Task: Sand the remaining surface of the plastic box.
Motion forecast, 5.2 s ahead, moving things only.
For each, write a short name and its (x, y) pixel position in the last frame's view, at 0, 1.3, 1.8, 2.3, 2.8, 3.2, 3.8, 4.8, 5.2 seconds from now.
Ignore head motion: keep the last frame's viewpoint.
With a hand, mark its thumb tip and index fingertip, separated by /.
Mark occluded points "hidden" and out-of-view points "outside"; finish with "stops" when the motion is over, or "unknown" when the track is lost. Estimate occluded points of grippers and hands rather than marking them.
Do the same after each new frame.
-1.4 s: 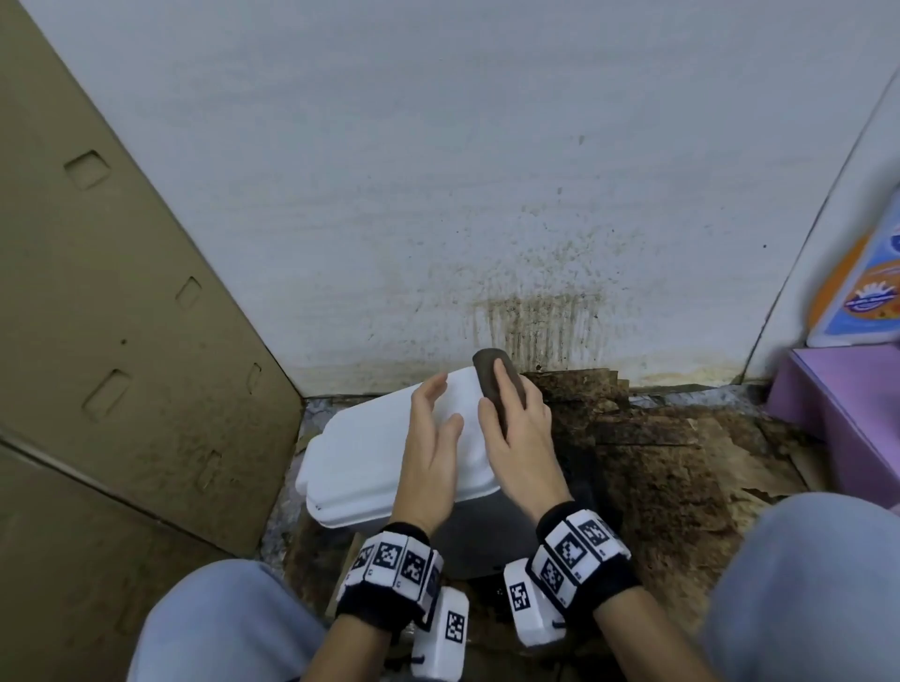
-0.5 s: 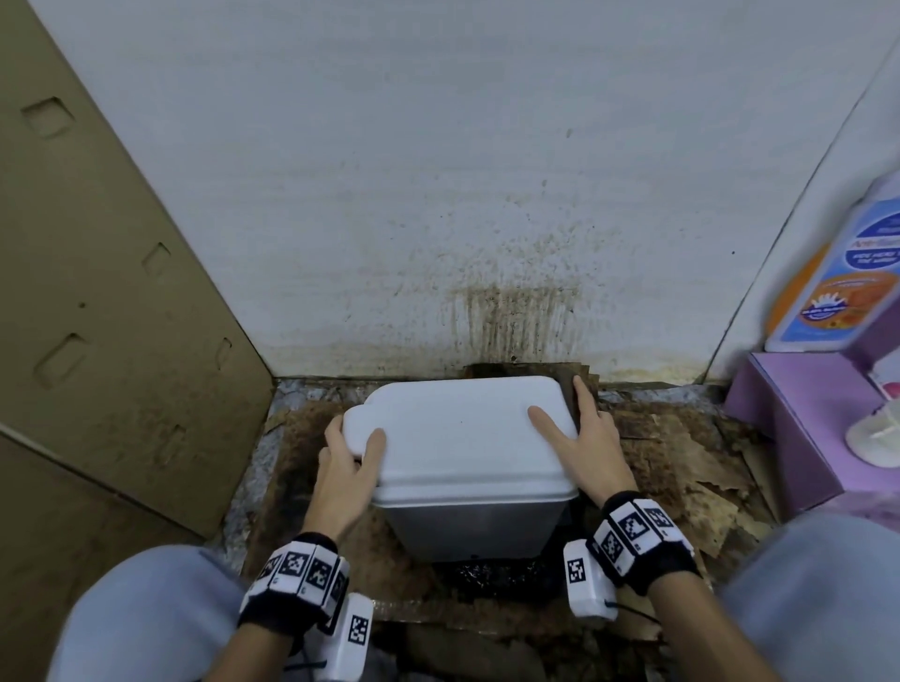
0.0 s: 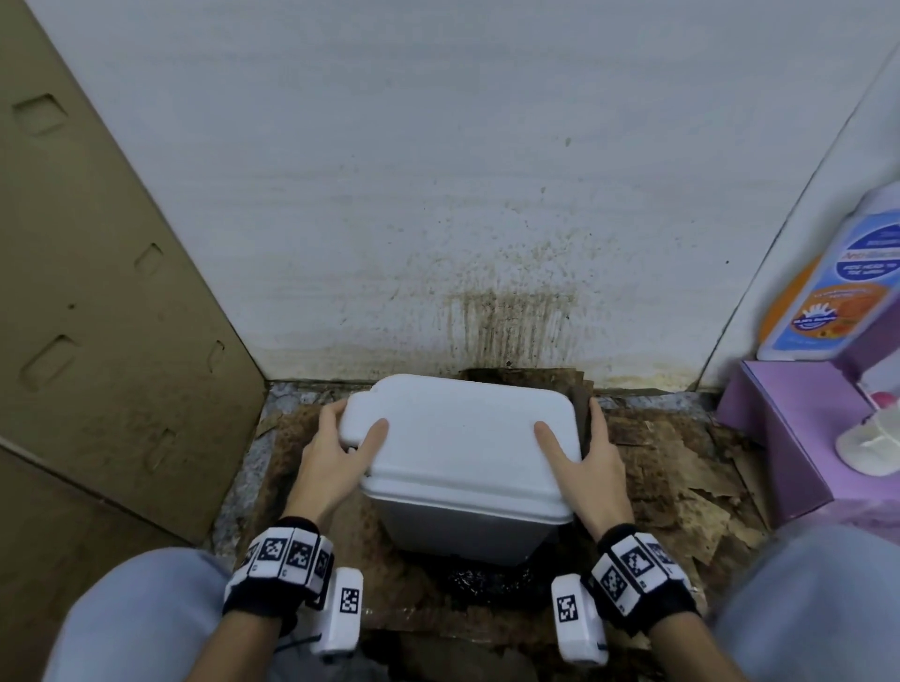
white lidded plastic box: (464, 457) (451, 462) (463, 455) (473, 452) (476, 453) (480, 452) (470, 455) (470, 455) (479, 441)
dark brown sandpaper: (584, 412) (553, 406) (572, 441) (575, 442) (539, 408) (546, 417) (542, 452) (542, 444) (550, 431)
left hand: (382, 418)/(352, 398) (411, 451)/(347, 464) (411, 417)/(370, 403) (427, 415)/(373, 408) (471, 454)/(405, 416) (463, 448)/(412, 406) (443, 433)/(416, 386) (443, 438)/(411, 424) (450, 425)/(422, 410)
right hand: (539, 421)/(595, 396) (526, 410)/(546, 381) (540, 442)/(578, 420) (548, 438)/(578, 417) (513, 423)/(530, 387) (514, 421)/(536, 395) (505, 448)/(551, 430) (518, 446)/(553, 420) (529, 434)/(563, 408)

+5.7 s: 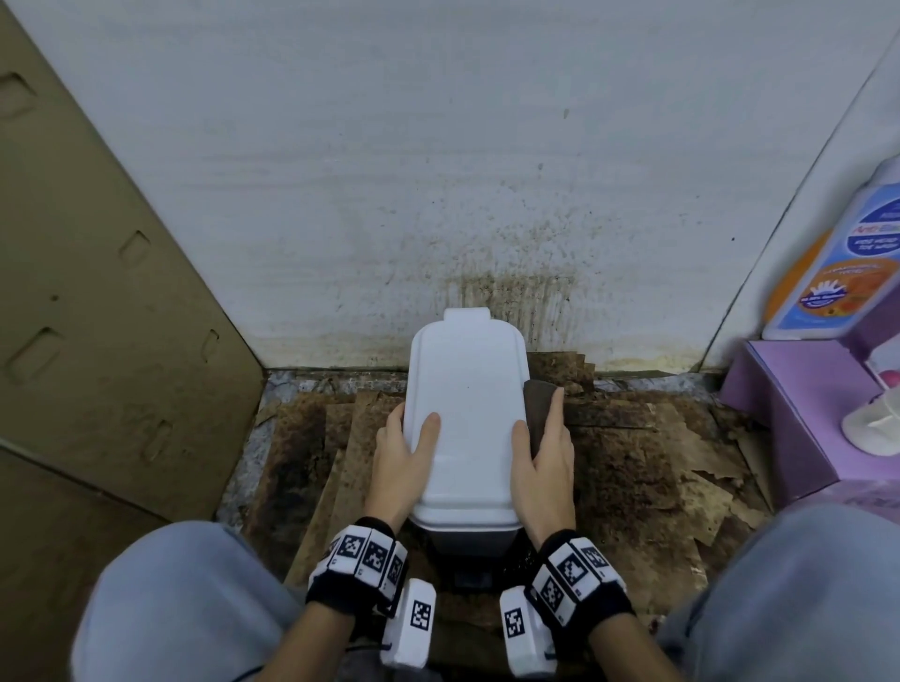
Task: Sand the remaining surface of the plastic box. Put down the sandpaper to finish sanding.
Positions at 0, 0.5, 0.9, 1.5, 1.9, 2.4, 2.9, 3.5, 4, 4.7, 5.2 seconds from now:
dark brown sandpaper: (539, 412) (515, 396) (462, 434) (479, 444) (480, 447) (481, 447) (524, 421) outside outside outside outside
left hand: (437, 409)/(413, 397) (418, 412)/(401, 399) (430, 417)/(427, 419) (425, 431)/(416, 440) (433, 429)/(419, 455) (434, 430)/(424, 451) (469, 408)/(468, 424) outside outside outside/(880, 652) (881, 661)/(878, 645)
right hand: (523, 418)/(566, 385) (510, 412)/(536, 369) (445, 441)/(442, 387) (524, 430)/(545, 412) (529, 439)/(537, 455) (530, 440)/(533, 467) (587, 407)/(597, 441) outside outside outside outside

